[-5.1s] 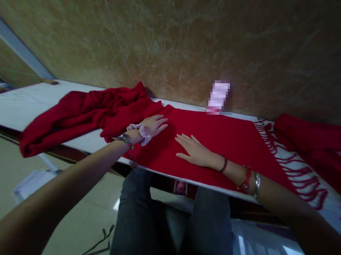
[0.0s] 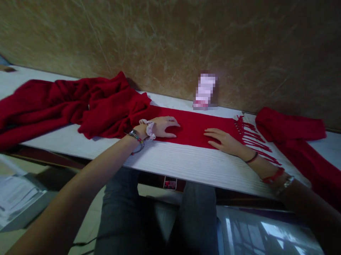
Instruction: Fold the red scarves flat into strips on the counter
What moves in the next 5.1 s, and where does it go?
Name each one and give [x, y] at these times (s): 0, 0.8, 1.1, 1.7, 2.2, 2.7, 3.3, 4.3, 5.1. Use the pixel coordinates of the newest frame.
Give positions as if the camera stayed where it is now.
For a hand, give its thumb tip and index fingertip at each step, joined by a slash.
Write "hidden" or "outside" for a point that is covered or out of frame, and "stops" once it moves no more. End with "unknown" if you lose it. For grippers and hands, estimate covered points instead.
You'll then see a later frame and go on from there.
red fringed scarf: [189, 128] [190, 129] [190, 129] [189, 132] [189, 135] [190, 137] [194, 138] [194, 134] [193, 134]
left hand: [175, 136]/[179, 127] [171, 126]/[177, 123] [173, 123]/[175, 122] [170, 141]/[171, 140] [169, 144]/[169, 144] [167, 148]/[171, 145] [185, 136]/[188, 124] [186, 145]/[187, 146] [184, 137]/[185, 139]
right hand: [208, 141]/[202, 135] [221, 140]/[209, 137] [221, 135]/[212, 134] [223, 146]/[220, 149] [227, 155]/[227, 156] [228, 159]/[228, 160] [213, 144]/[207, 131] [216, 148]/[204, 148] [214, 147]/[205, 145]

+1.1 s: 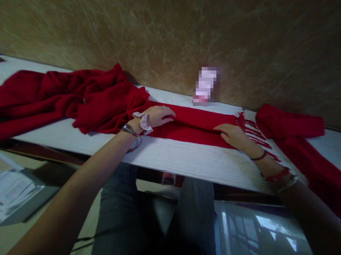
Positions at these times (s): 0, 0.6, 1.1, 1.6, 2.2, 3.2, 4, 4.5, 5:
red fringed scarf: [189, 125] [189, 128] [189, 131] [189, 133] [193, 135] [193, 131] [193, 130] [192, 128] [191, 131]
left hand: [172, 119]/[174, 118] [169, 137]/[169, 136] [167, 141]/[168, 140] [166, 144]/[170, 141] [184, 133]/[188, 120] [185, 141]/[186, 142] [183, 133]/[184, 135] [184, 136]/[183, 139] [180, 143]/[181, 144]
right hand: [221, 132]/[211, 131] [222, 143]/[220, 146] [226, 152]/[226, 153] [227, 156]/[227, 157] [212, 141]/[206, 128] [215, 145]/[203, 144] [213, 144]/[204, 142] [222, 135]/[215, 134] [216, 151]/[213, 146]

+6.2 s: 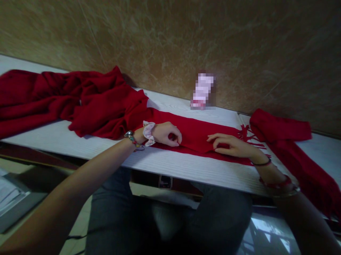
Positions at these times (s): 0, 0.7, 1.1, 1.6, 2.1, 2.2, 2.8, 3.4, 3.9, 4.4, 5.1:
left hand: [178, 145]/[178, 146] [175, 150]/[179, 147] [181, 144]/[188, 135] [181, 148]/[189, 138] [183, 147]/[188, 144] [183, 144]/[186, 144] [182, 145]/[183, 146] [184, 143]/[183, 144] [183, 142]/[183, 143] [183, 139]/[183, 140] [181, 150]/[181, 149]
right hand: [216, 151]/[216, 153] [217, 157]/[219, 159] [211, 152]/[204, 143] [210, 157]/[202, 149] [214, 148]/[202, 147] [213, 146]/[202, 145] [214, 146]/[202, 145] [208, 146]/[199, 142] [208, 151]/[202, 148] [212, 144]/[205, 144] [212, 151]/[208, 155]

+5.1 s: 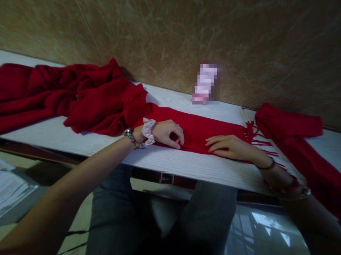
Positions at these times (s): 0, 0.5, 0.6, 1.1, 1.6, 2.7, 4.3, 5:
red fringed scarf: [191, 132] [190, 133] [190, 133] [190, 133] [190, 133] [188, 118] [185, 125] [188, 122]
left hand: [181, 147]/[181, 146] [177, 151]/[180, 149] [177, 151]/[180, 149] [177, 151]/[181, 149] [176, 151]/[181, 150] [191, 143]/[199, 133] [188, 151]/[193, 142] [180, 142]/[191, 137]
right hand: [214, 149]/[210, 152] [215, 154]/[211, 158] [214, 153]/[211, 158] [216, 150]/[213, 155] [219, 152]/[218, 160] [240, 155]/[219, 150] [249, 151]/[242, 150] [259, 155]/[248, 155]

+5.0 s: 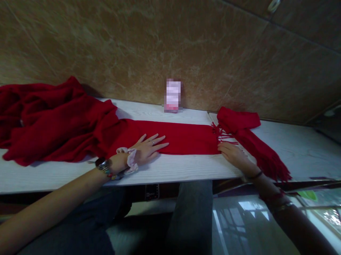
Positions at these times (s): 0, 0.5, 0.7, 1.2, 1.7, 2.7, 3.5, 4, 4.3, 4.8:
red fringed scarf: [163, 132] [150, 132] [153, 122] [157, 123] [156, 123] [155, 125] stops
left hand: [157, 152]/[167, 145] [135, 143]/[145, 132] [161, 143]/[168, 133] [169, 140]/[174, 132] [169, 139]/[172, 132] [172, 149]/[176, 144] [174, 148]/[178, 144] [175, 145]/[177, 145] [178, 147]/[179, 145] [169, 144]/[175, 141]
right hand: [224, 149]/[217, 151] [195, 147]/[191, 149] [193, 145]/[191, 148] [206, 134]/[204, 134] [207, 140]/[203, 142] [193, 143]/[187, 144] [192, 151]/[188, 147] [190, 149]/[186, 146] [191, 143]/[185, 142] [189, 142]/[185, 142]

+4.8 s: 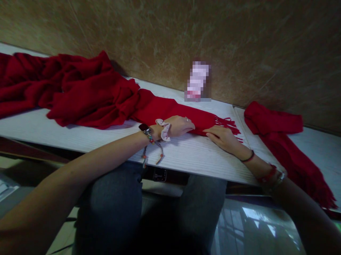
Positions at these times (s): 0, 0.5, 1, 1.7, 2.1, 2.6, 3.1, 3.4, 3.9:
red fringed scarf: [172, 109] [173, 109] [173, 111] [175, 110] [175, 110] [175, 109] [175, 116] stops
left hand: [184, 131]/[191, 130] [190, 131]/[195, 129] [191, 134]/[193, 134] [188, 138]/[188, 135] [190, 136]/[187, 134] [192, 139]/[191, 138] [197, 153]/[203, 148] stops
right hand: [206, 134]/[201, 133] [207, 134]/[202, 135] [212, 136]/[210, 138] [218, 140]/[213, 143] [215, 147]/[212, 151] [215, 149]/[212, 154] [220, 136]/[217, 137] [216, 138]/[213, 139] [224, 136]/[221, 138]

